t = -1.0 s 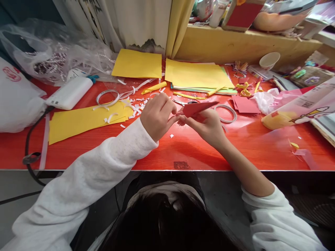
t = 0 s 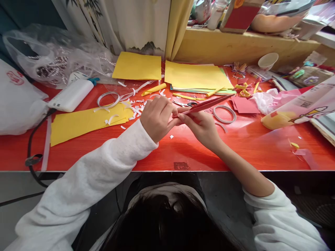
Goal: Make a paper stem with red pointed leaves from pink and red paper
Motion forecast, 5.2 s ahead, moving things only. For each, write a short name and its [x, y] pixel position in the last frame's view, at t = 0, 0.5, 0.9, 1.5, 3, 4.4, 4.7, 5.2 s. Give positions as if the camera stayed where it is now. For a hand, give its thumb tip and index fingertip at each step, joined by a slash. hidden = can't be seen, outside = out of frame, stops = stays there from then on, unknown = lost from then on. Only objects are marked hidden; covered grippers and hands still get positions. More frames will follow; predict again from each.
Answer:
red pointed paper leaf on a pink stem: [204, 105] [199, 105] [205, 99] [201, 97] [166, 90] [170, 103] stops
left hand: [184, 118]/[175, 115] [181, 118]/[174, 122] [176, 103]/[176, 106] [179, 110]/[176, 113] [183, 108]/[174, 114] [183, 109]/[172, 115] [182, 111]/[170, 117] [184, 109]/[178, 114]
right hand: [181, 117]/[175, 117] [185, 110]/[173, 114] [191, 103]/[178, 106] [182, 113]/[179, 110] [180, 115]/[176, 121] [173, 121]/[170, 129] [173, 121]/[171, 128] [176, 118]/[173, 126]

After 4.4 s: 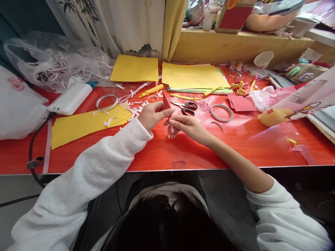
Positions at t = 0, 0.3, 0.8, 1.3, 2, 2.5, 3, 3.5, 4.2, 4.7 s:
red pointed paper leaf on a pink stem: [166, 104] [167, 105] [167, 106] [164, 108] [169, 113] [171, 118] [173, 115] [173, 114] [176, 114] [175, 115]
left hand: [180, 109]/[170, 115] [179, 111]/[168, 117] [180, 109]/[175, 114] [178, 113]/[170, 117] [181, 120]/[175, 114] [178, 121]/[170, 117] [176, 117]/[165, 114] [175, 121]/[164, 115] [175, 117]/[170, 108] [176, 119]/[170, 113]
right hand: [170, 121]/[167, 129] [170, 121]/[169, 127] [173, 118]/[170, 126] [171, 122]/[170, 126] [179, 117]/[177, 118] [178, 118]/[176, 118] [179, 116]/[178, 114] [180, 116]/[179, 117] [181, 112]/[175, 110] [179, 116]/[177, 116]

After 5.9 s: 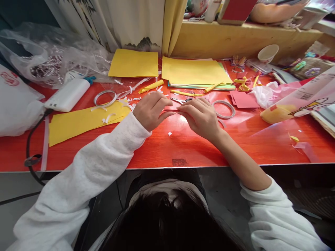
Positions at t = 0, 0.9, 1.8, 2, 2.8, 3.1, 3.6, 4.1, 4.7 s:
red pointed paper leaf on a pink stem: [173, 110] [172, 108] [175, 107] [175, 108] [171, 110] [173, 110] [167, 97] stops
left hand: [176, 114]/[173, 108] [175, 112]/[174, 107] [173, 109]/[173, 108] [173, 109]/[174, 108] [174, 109]/[164, 111] [173, 107]/[162, 109] [159, 93]/[153, 98] [159, 94]/[154, 102] [160, 93]/[153, 102]
right hand: [180, 113]/[178, 113] [179, 110]/[177, 108] [182, 110]/[174, 108] [181, 110]/[175, 108] [176, 113]/[174, 113] [175, 113]/[174, 112] [183, 106]/[182, 102] [191, 100]/[191, 95] [186, 114]/[192, 122]

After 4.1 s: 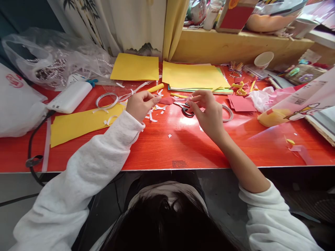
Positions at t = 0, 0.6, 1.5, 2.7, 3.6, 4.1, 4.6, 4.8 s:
red pointed paper leaf on a pink stem: [167, 100] [168, 101] [173, 105] [198, 90] [200, 100] [220, 82] [201, 85] [191, 101]
left hand: [160, 97]/[156, 104] [161, 97]/[154, 105] [173, 101]/[160, 110] [153, 85]/[157, 93] [153, 87]/[157, 98] [154, 89]/[158, 99] [157, 89]/[159, 102] [157, 90]/[159, 102]
right hand: [191, 103]/[191, 98] [186, 117]/[192, 125] [181, 120]/[188, 125] [194, 110]/[193, 109] [222, 89]/[226, 74] [236, 78]/[215, 78] [219, 83]/[201, 90] [221, 83]/[201, 91]

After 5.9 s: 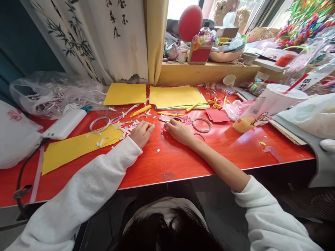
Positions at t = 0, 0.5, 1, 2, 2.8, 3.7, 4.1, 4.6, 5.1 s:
red pointed paper leaf on a pink stem: hidden [158, 113] [147, 112] [158, 126] [163, 127] stops
second red pointed paper leaf on a pink stem: hidden hidden hidden [207, 65] [169, 50] [154, 29] [141, 40] [138, 48] [140, 55]
left hand: [154, 126]/[154, 129] [159, 126]/[158, 128] [154, 122]/[156, 131] [156, 134]/[156, 130] [176, 81]/[174, 81] [171, 73]/[164, 69] [169, 72]/[163, 73] [165, 72]/[161, 74] [169, 77]/[164, 75]
right hand: [166, 128]/[165, 127] [167, 132]/[155, 128] unknown

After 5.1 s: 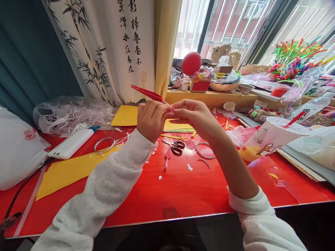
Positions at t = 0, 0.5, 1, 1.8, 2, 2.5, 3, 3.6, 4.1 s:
second red pointed paper leaf on a pink stem: [151, 95] [153, 98] [165, 90] [175, 91] [178, 95] [183, 92] [175, 84] [168, 84] [164, 87]
left hand: [175, 112]/[170, 109] [177, 117]/[167, 115] [177, 113]/[173, 108] [173, 116]/[174, 112] [174, 118]/[173, 116] [170, 111]/[169, 111] [170, 107]/[169, 109] [175, 111]/[169, 113] [174, 110]/[165, 113]
right hand: [173, 110]/[171, 110] [174, 110]/[173, 110] [175, 111]/[176, 110] [174, 116]/[170, 110] [174, 119]/[171, 114] [175, 112]/[171, 111] [173, 108]/[173, 110] [172, 111]/[175, 110] [167, 109]/[169, 111]

